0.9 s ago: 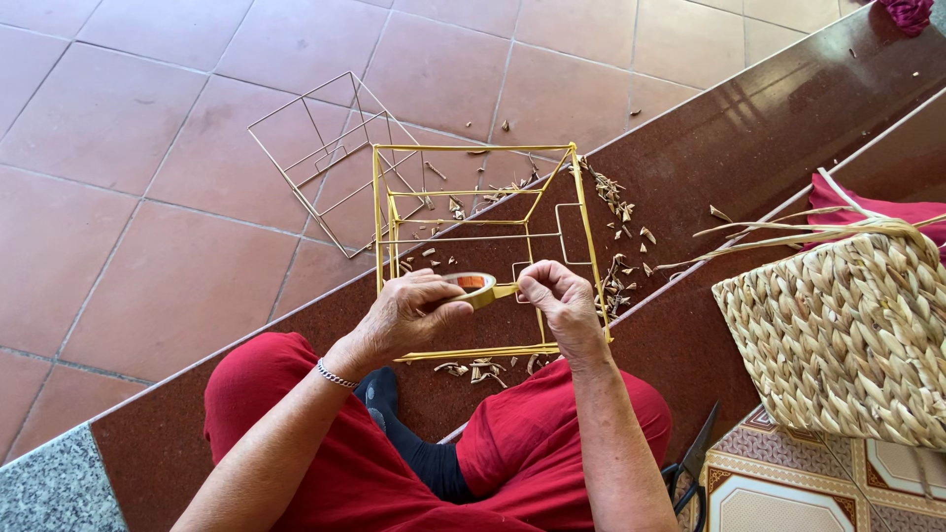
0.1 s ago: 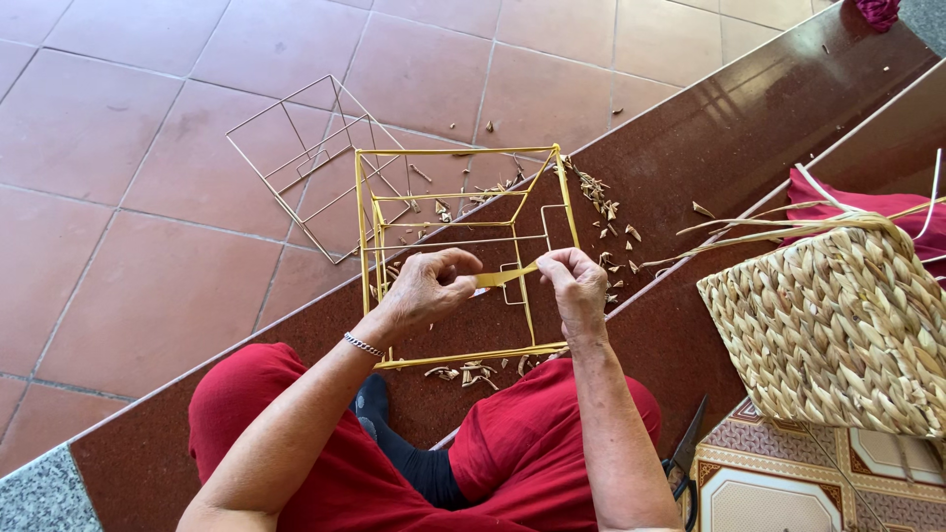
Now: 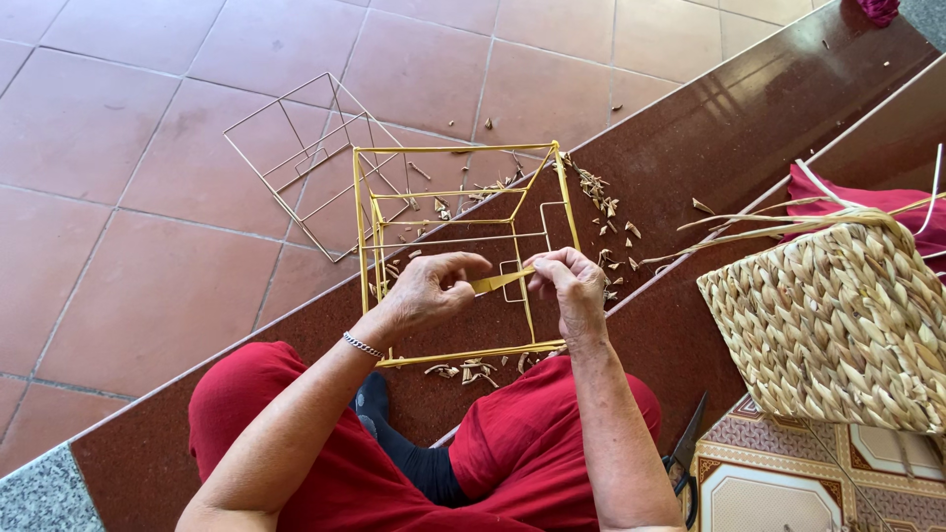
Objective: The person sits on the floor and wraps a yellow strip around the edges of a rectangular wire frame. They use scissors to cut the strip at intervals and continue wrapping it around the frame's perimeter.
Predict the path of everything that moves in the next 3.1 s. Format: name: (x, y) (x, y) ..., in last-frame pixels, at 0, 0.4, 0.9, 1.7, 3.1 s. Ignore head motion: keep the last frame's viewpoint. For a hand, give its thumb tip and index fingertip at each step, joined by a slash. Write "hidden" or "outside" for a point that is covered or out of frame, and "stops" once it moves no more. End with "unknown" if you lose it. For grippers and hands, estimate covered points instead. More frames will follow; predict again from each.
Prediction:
roll of yellow tape: (473, 290) (458, 315) (450, 322) (485, 276) (488, 259)
left hand: (463, 287)/(483, 266) (490, 293)/(490, 284) (481, 290)/(481, 290) (491, 263)/(496, 254) (491, 249)/(494, 240)
right hand: (542, 262)/(540, 265) (534, 262)/(537, 267) (540, 263)/(519, 266) (553, 239)/(558, 245) (543, 238)/(547, 246)

